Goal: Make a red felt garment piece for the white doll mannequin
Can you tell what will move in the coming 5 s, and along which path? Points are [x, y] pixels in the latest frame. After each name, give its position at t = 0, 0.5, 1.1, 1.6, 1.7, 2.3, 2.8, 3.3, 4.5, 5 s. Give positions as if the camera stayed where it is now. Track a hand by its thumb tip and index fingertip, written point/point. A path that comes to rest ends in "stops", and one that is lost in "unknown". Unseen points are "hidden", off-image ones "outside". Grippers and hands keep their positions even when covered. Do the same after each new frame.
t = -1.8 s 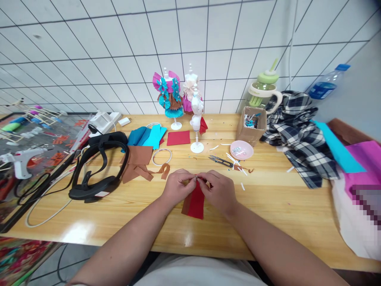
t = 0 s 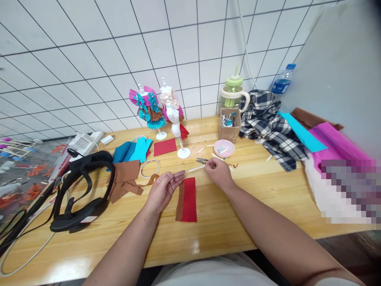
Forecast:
black thread snips: [203, 160] [203, 160] [203, 160] [203, 160] [203, 160] [207, 163] [189, 181] [194, 177] [191, 180] [197, 172]
left hand: [174, 174]/[171, 180] [173, 175]/[170, 179] [178, 175]/[175, 182] [180, 186]/[185, 186] [175, 178]/[181, 177] [168, 175]/[172, 171] [174, 182]/[172, 188] [175, 178]/[173, 183] [179, 181]/[175, 189] [170, 173]/[172, 167]
right hand: [206, 168]/[207, 170] [210, 162]/[208, 158] [191, 176]/[189, 176] [197, 173]/[197, 180] [205, 166]/[203, 166] [214, 168]/[214, 164] [191, 178]/[191, 188] [193, 178]/[195, 184] [189, 176]/[194, 188] [196, 175]/[195, 174]

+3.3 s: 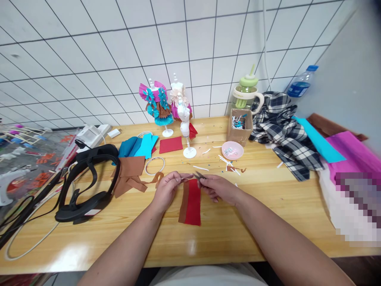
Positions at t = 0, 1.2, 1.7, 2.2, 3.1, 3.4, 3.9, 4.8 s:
black thread snips: [202, 180] [199, 183] [204, 174] [211, 173] [224, 178] stops
left hand: [181, 178]/[178, 183] [184, 182]/[180, 189] [176, 172]/[177, 166] [164, 166]/[180, 180] [172, 166]/[187, 174] [174, 167]/[187, 171] [172, 170]/[182, 169] [169, 166]/[183, 161]
right hand: [199, 180]/[201, 185] [195, 177]/[199, 189] [201, 177]/[201, 175] [210, 176]/[209, 169] [199, 183]/[195, 181] [199, 185]/[198, 184] [199, 183]/[193, 179] [196, 184]/[193, 183]

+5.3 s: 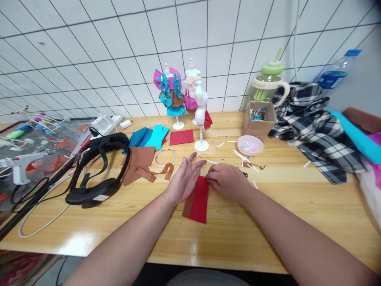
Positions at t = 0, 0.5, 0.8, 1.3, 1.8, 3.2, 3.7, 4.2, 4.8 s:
red and brown felt piece: [197, 200] [202, 199] [200, 199] [203, 204] [206, 206] stops
left hand: [183, 156]/[197, 152] [187, 158]/[199, 153] [187, 162]/[196, 156] [202, 175]/[209, 193] [194, 165]/[205, 186] [186, 155]/[195, 160] [197, 168]/[203, 180] [215, 204]/[211, 198] [217, 208]/[212, 196]
right hand: [210, 180]/[207, 181] [209, 176]/[210, 176] [212, 178]/[211, 179] [215, 182]/[211, 174] [224, 164]/[220, 162] [222, 171]/[215, 173] [223, 180]/[215, 179] [227, 188]/[212, 183] [226, 185]/[212, 181]

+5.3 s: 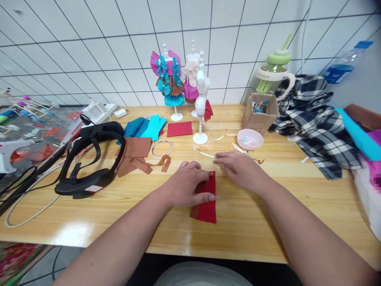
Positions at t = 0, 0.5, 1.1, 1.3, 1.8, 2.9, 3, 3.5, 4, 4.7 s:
red and brown felt piece: [205, 199] [206, 198] [208, 192] [208, 193] [208, 192] [208, 192] [208, 193] [205, 192] stops
left hand: [217, 202]/[212, 183] [216, 204]/[210, 189] [215, 202]/[203, 192] [215, 203]/[202, 192] [215, 202]/[201, 192] [215, 203]/[200, 193] [215, 202]/[201, 192] [216, 204]/[204, 190] [216, 202]/[202, 190] [215, 201]/[200, 191]
right hand: [225, 168]/[213, 164] [217, 171]/[216, 173] [216, 168]/[213, 164] [217, 169]/[215, 171] [217, 169]/[214, 170] [218, 169]/[211, 167] [217, 169]/[210, 167] [219, 169]/[213, 169] [223, 171]/[215, 172] [218, 168]/[216, 165]

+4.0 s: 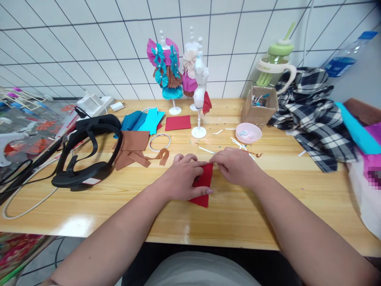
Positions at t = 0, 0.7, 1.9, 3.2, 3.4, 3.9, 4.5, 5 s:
red and brown felt piece: [202, 184] [203, 184] [204, 157] stops
left hand: [213, 194]/[199, 183] [212, 193]/[198, 184] [203, 181]/[201, 176] [202, 186]/[199, 181] [204, 186]/[201, 177] [202, 178]/[195, 169] [203, 179]/[208, 175] [211, 174]/[206, 166]
right hand: [221, 164]/[212, 165] [216, 161]/[214, 158] [213, 165]/[214, 167] [212, 171]/[211, 170] [212, 172]/[209, 171] [209, 168]/[202, 165] [206, 173]/[207, 173] [206, 165]/[206, 165]

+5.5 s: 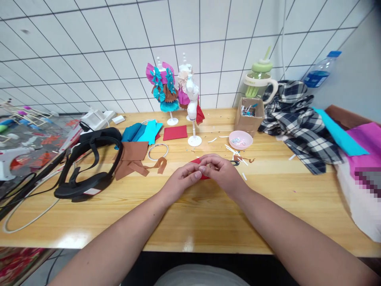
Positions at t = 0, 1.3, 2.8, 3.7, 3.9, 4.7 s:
black thread snips: [234, 162] [222, 159] [200, 167] [240, 166] stops
left hand: [204, 173]/[209, 172] [196, 165]/[196, 170] [195, 168]/[194, 175] [202, 184]/[193, 146] [200, 183]/[198, 148] [199, 174]/[192, 147]
right hand: [199, 168]/[200, 168] [221, 161]/[223, 161] [201, 168]/[202, 171] [210, 179]/[208, 176] [209, 175]/[209, 177] [205, 172]/[203, 176]

